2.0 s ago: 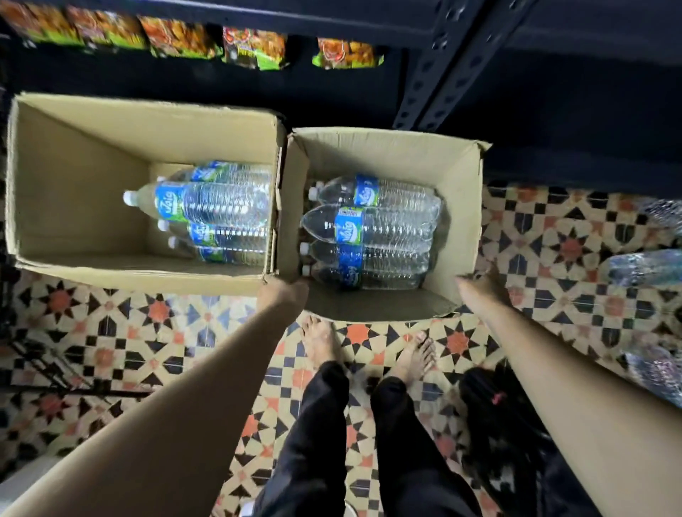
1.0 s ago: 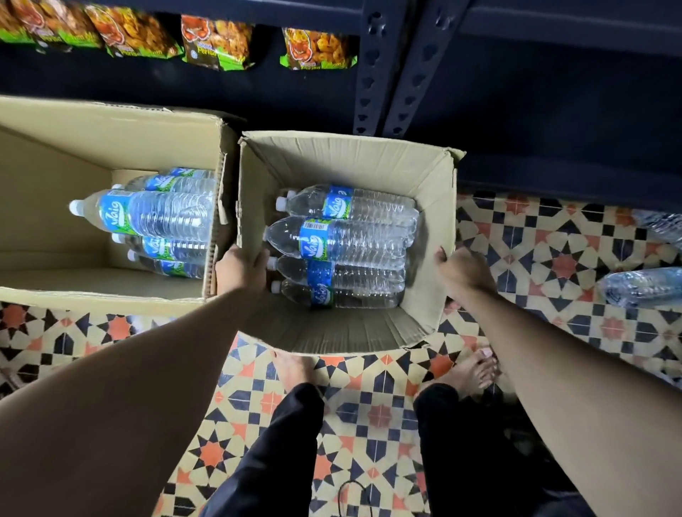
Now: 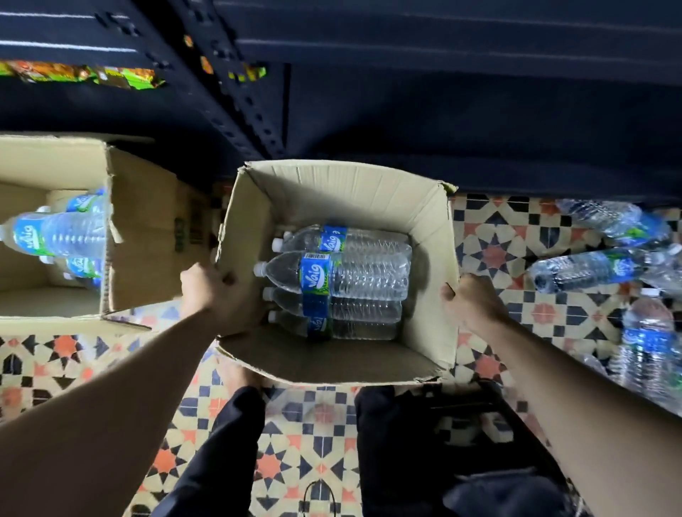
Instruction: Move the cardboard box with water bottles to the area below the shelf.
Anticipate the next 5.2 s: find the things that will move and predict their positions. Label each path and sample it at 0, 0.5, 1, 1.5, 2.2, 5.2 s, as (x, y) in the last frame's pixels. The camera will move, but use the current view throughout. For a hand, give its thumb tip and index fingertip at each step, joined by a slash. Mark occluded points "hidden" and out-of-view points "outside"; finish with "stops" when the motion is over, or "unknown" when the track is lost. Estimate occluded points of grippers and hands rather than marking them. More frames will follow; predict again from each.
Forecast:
small square cardboard box: (337, 273) (449, 276) (489, 264) (483, 275) (496, 272) (496, 272)
large rectangular cardboard box: (91, 235) (91, 235) (91, 235) (91, 235) (91, 235) (116, 271)
left hand: (230, 276)/(222, 287) (356, 271)/(347, 280) (408, 258)/(393, 269) (400, 265)/(390, 282) (302, 261)/(313, 268) unknown
right hand: (448, 281)/(459, 295) (569, 286)/(578, 300) (614, 278)/(624, 291) (602, 288)/(604, 303) (434, 278)/(422, 260) (245, 264)/(262, 278)

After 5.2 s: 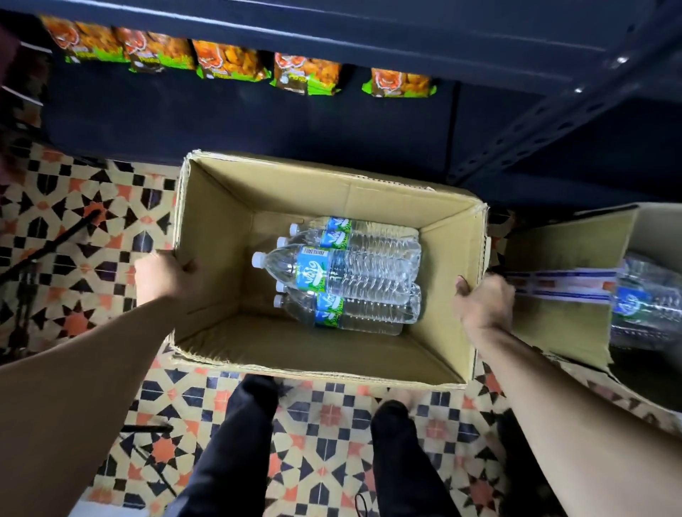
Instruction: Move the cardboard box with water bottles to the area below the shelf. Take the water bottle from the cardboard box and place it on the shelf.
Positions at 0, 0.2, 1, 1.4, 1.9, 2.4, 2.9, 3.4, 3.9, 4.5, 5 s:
large rectangular cardboard box: (328, 272) (373, 280) (442, 259) (430, 259) (433, 263) (417, 262) stops
clear water bottle with blue label: (651, 334) (651, 334) (651, 334) (651, 334) (651, 334) (651, 334) (651, 334) (651, 334) (651, 334) (651, 334) (648, 348)
right hand: (464, 276)/(474, 291) (516, 291)/(527, 304) (590, 260)/(599, 273) (589, 264)/(596, 277) (596, 306)/(615, 280) outside outside outside outside outside/(681, 276) (679, 319)/(673, 283)

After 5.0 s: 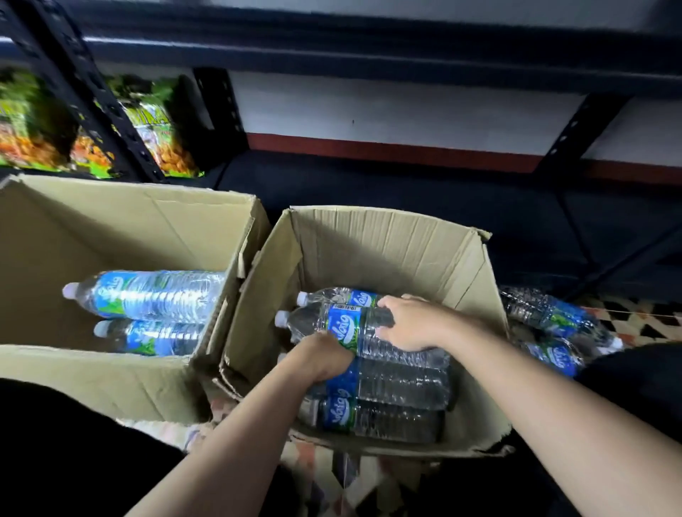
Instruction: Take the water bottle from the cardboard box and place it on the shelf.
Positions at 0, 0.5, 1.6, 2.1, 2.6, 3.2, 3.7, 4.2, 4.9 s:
clear water bottle with blue label: (362, 328) (363, 333) (390, 312) (392, 310) (430, 285) outside outside outside outside
clear water bottle with blue label: (368, 382) (370, 381) (372, 369) (369, 380) (364, 323) (556, 44) outside outside outside
left hand: (339, 359)/(338, 361) (341, 362)/(331, 364) (394, 386)/(384, 353) (389, 347)/(375, 363) (402, 318)/(344, 311) (605, 95)/(502, 50) outside outside outside
right hand: (375, 329)/(379, 297) (368, 368)/(359, 301) (389, 339)/(399, 297) (384, 337)/(407, 299) (405, 308)/(443, 290) (582, 146)/(674, 102) outside outside outside

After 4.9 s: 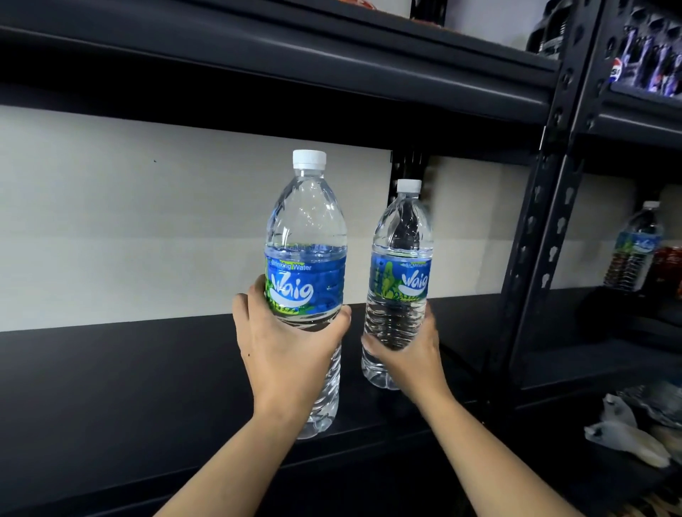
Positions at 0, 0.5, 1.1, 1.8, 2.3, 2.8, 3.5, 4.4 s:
clear water bottle with blue label: (397, 288) (371, 266) (362, 252) stops
clear water bottle with blue label: (306, 295) (297, 293) (267, 285) (300, 263) (297, 272) (297, 263) (295, 255) (294, 252)
left hand: (350, 307)/(283, 274) (339, 305)/(281, 275) (311, 301)/(258, 277) (328, 278)/(277, 254) (333, 313)/(273, 274) (319, 327)/(285, 313) (304, 326)/(276, 305) (302, 320)/(275, 311)
right hand: (363, 344)/(411, 305) (344, 329)/(363, 316) (334, 309)/(361, 300) (361, 356)/(377, 335) (360, 354)/(381, 334) (361, 352)/(380, 331) stops

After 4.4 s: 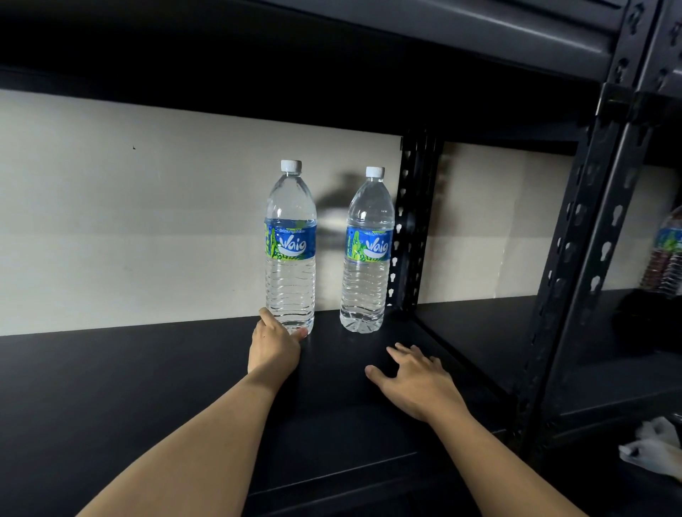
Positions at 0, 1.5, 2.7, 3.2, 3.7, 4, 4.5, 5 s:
left hand: (300, 327)/(270, 317) outside/(185, 504) unknown
right hand: (368, 363)/(390, 339) (330, 440)/(346, 408) outside outside outside outside outside outside

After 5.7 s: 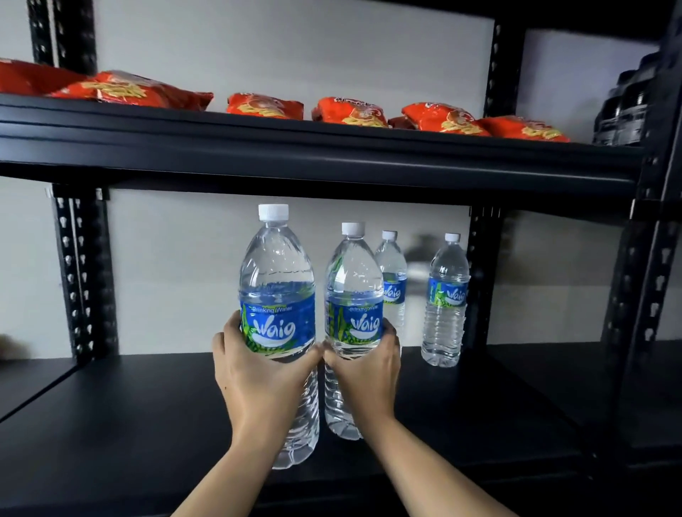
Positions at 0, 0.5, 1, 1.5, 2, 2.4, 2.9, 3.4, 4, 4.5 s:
clear water bottle with blue label: (354, 330) (342, 332) (329, 318) (323, 302) stops
clear water bottle with blue label: (279, 337) (273, 335) (263, 333) (252, 331) (243, 333) (248, 329) (259, 322) (250, 321) (256, 314) (260, 303)
left hand: (323, 343)/(255, 306) (317, 350)/(253, 309) (305, 349)/(247, 310) (294, 351)/(241, 314) (285, 351)/(231, 317) (283, 343)/(235, 309) (283, 334)/(241, 300) (275, 390)/(237, 348) (279, 381)/(238, 357) (283, 360)/(245, 345)
right hand: (325, 341)/(372, 316) (311, 357)/(362, 329) (313, 389)/(334, 376) (304, 358)/(336, 351) (305, 354)/(336, 351) (328, 401)/(349, 374) (334, 407)/(348, 383) (332, 405)/(350, 381) (338, 399)/(355, 381) (339, 400)/(357, 380)

